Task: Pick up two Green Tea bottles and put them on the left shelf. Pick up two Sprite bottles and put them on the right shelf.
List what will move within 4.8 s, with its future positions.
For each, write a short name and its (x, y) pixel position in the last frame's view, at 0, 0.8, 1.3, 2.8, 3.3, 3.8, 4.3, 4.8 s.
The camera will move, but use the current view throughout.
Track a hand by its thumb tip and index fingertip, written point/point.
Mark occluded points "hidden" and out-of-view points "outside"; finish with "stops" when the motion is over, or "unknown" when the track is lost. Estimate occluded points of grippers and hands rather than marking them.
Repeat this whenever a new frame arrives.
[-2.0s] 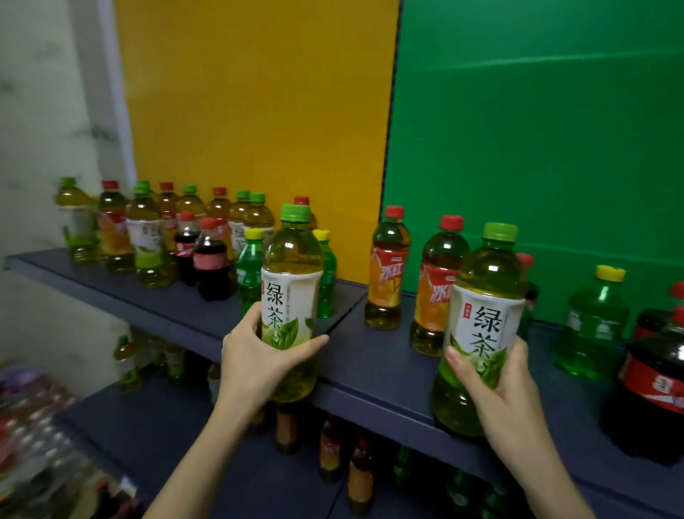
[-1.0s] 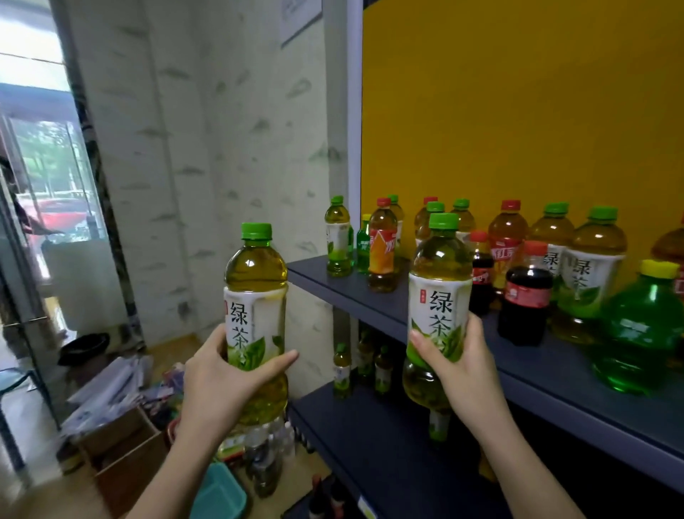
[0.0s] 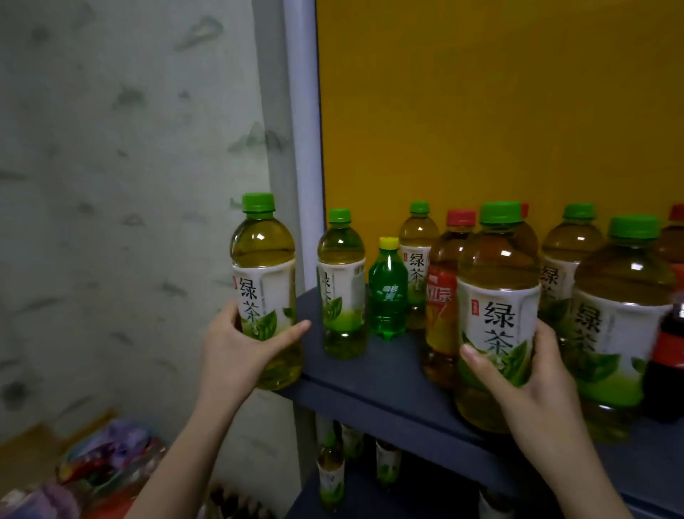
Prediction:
green tea bottle: (264, 292) (294, 271) (286, 267) stops
green tea bottle: (497, 318) (507, 315) (482, 305) stops
small green Sprite bottle: hidden (315, 276) (315, 276) (330, 289) (330, 288) (316, 293) (261, 292) (411, 367)
small green Sprite bottle: (388, 289) (388, 289) (388, 289) (396, 304) (381, 317) (321, 327) (338, 322) (600, 501)
left hand: (308, 329)/(278, 304) (313, 301)/(299, 276) (308, 309)/(310, 280) (340, 298)/(322, 280) (335, 299)/(321, 279) (324, 306)/(308, 284) (262, 320)/(262, 285) (411, 420)/(417, 355)
right hand: (466, 355)/(495, 303) (463, 339)/(531, 305) (375, 333)/(384, 301) (375, 315)/(411, 281) (358, 331)/(411, 292) (291, 355)/(349, 303) (319, 341)/(361, 301) (566, 513)/outside

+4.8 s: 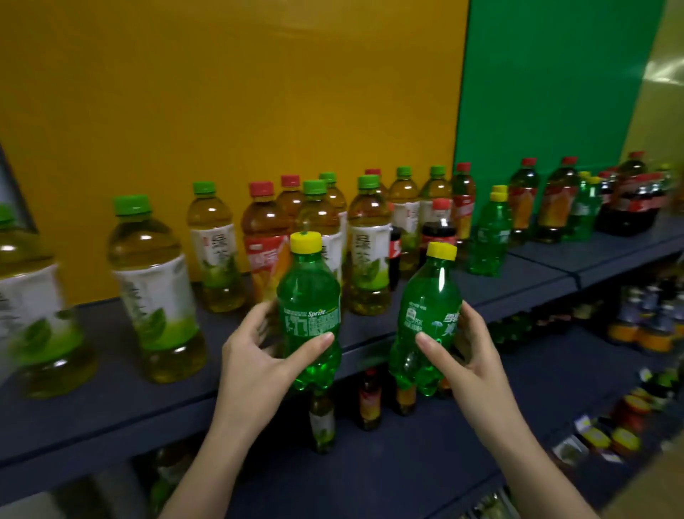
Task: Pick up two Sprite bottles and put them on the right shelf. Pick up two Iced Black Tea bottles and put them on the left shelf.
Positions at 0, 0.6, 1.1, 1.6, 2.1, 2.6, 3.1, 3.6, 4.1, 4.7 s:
small green Sprite bottle: (310, 312) (590, 292) (675, 231) outside outside outside outside outside stops
small green Sprite bottle: (427, 319) outside outside outside outside outside outside outside stops
red-capped iced black tea bottle: hidden (635, 181) (635, 181) (635, 181) (635, 181) (635, 181) (635, 181) (635, 181) (623, 188) (663, 183)
left hand: (333, 346)/(308, 302) (609, 315)/(562, 284) outside/(649, 226) outside outside outside/(663, 190) outside/(665, 190) (661, 187)/(657, 173) (631, 192)/(618, 185) (672, 186)/(657, 185)
right hand: (421, 334)/(449, 291) outside outside outside outside outside (679, 201)/outside outside outside outside

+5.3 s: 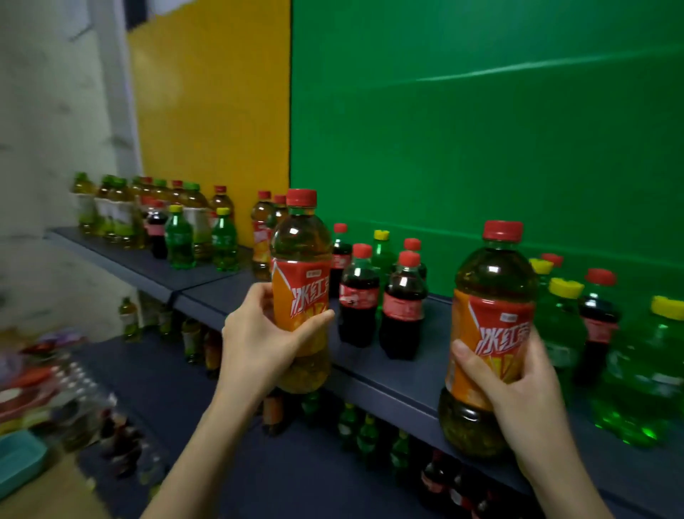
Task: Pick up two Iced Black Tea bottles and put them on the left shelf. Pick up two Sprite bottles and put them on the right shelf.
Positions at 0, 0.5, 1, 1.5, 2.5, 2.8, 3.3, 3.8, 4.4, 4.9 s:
red-capped iced black tea bottle: (301, 291) (33, 285) (1, 255) (76, 225) (153, 222) stops
red-capped iced black tea bottle: (489, 339) (214, 290) (140, 256) (154, 229) (182, 229) (190, 231) (167, 220) stops
left hand: (335, 317)/(295, 286) (63, 306)/(38, 282) (17, 269)/(11, 256) (83, 238)/(81, 226) (143, 232)/(161, 222) (150, 232)/(164, 220) (160, 246)/(160, 217) (175, 247)/(177, 220) (170, 245)/(174, 220) (171, 247)/(168, 219)
right hand: (455, 354)/(478, 315) (182, 305)/(219, 271) (112, 264)/(152, 240) (136, 235)/(169, 218) (168, 231)/(204, 226) (180, 236)/(207, 225) (170, 243)/(185, 225) (186, 244)/(202, 225) (223, 217)/(225, 208) (221, 233)/(215, 235)

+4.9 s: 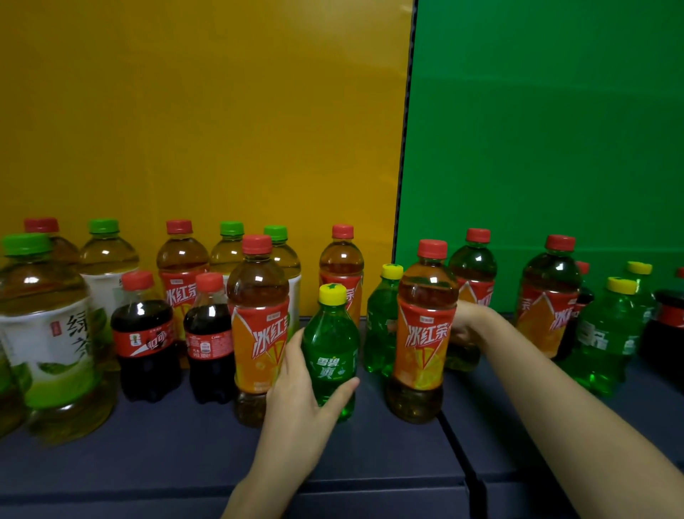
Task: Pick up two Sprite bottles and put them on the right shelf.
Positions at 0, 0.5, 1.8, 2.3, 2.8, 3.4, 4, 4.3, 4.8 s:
small green Sprite bottle: (331, 352) (331, 357) (406, 370) (668, 413) outside outside outside outside outside
small green Sprite bottle: (384, 319) (445, 267) (562, 321) outside outside outside outside outside outside
left hand: (360, 380)/(317, 321) (366, 383)/(320, 325) (446, 430)/(394, 323) outside/(632, 364) outside outside outside outside outside
right hand: (402, 314)/(400, 323) (417, 299)/(423, 260) (528, 329)/(573, 297) outside outside outside outside outside outside

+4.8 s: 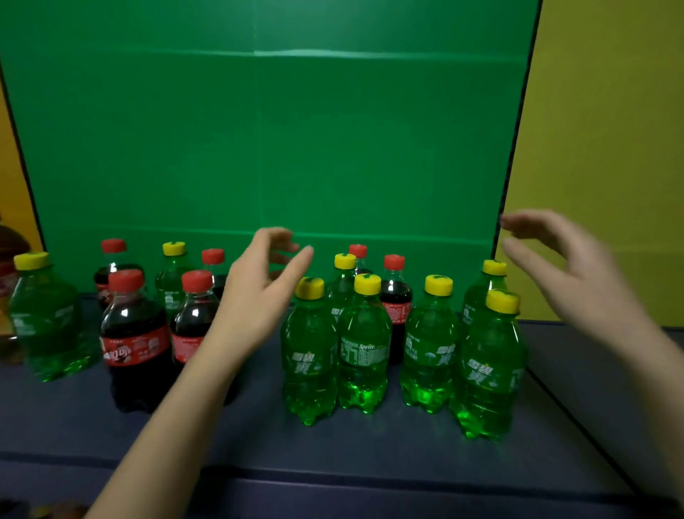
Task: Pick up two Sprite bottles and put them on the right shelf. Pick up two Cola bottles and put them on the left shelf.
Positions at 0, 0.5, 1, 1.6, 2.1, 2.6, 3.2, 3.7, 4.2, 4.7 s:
small cola bottle: (360, 268) (360, 268) (362, 278) (346, 234) (306, 144) (72, 185) outside outside outside outside
small cola bottle: (395, 309) (395, 309) (394, 306) (400, 243) (408, 147) (275, 194) outside (26, 344) (36, 345) (41, 344)
left hand: (317, 248)/(299, 236) (366, 252)/(348, 254) (355, 287)/(362, 282) (362, 222)/(351, 220) (328, 116)/(309, 114) (75, 142)/(61, 140) outside outside outside outside
right hand: (491, 238)/(492, 217) (402, 285)/(390, 265) (397, 319)/(370, 293) (388, 254)/(390, 225) (385, 150)/(402, 117) (229, 203)/(263, 163) outside outside outside/(20, 305) outside/(11, 274)

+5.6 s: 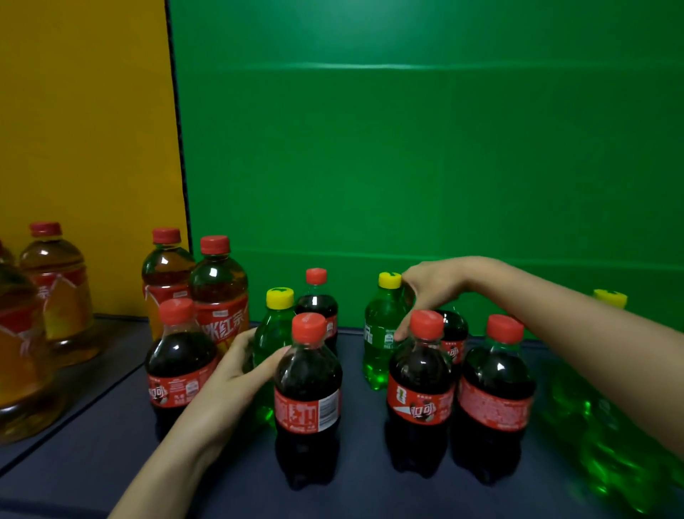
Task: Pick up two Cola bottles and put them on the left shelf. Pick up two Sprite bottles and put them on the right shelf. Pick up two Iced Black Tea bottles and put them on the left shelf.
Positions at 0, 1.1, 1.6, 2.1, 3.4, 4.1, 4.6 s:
small green Sprite bottle: (276, 353) (275, 304) (320, 186) (576, 172) outside outside hidden
small green Sprite bottle: (387, 330) (372, 276) (437, 187) outside outside outside hidden
left hand: (294, 352)/(288, 324) (309, 329)/(283, 290) (349, 213)/(339, 189) (603, 214)/(588, 196) outside/(598, 397) (456, 505)/(420, 517) (6, 462)/outside
right hand: (398, 335)/(406, 312) (376, 275)/(368, 257) (432, 170)/(446, 146) outside outside outside (259, 394)/(243, 378)

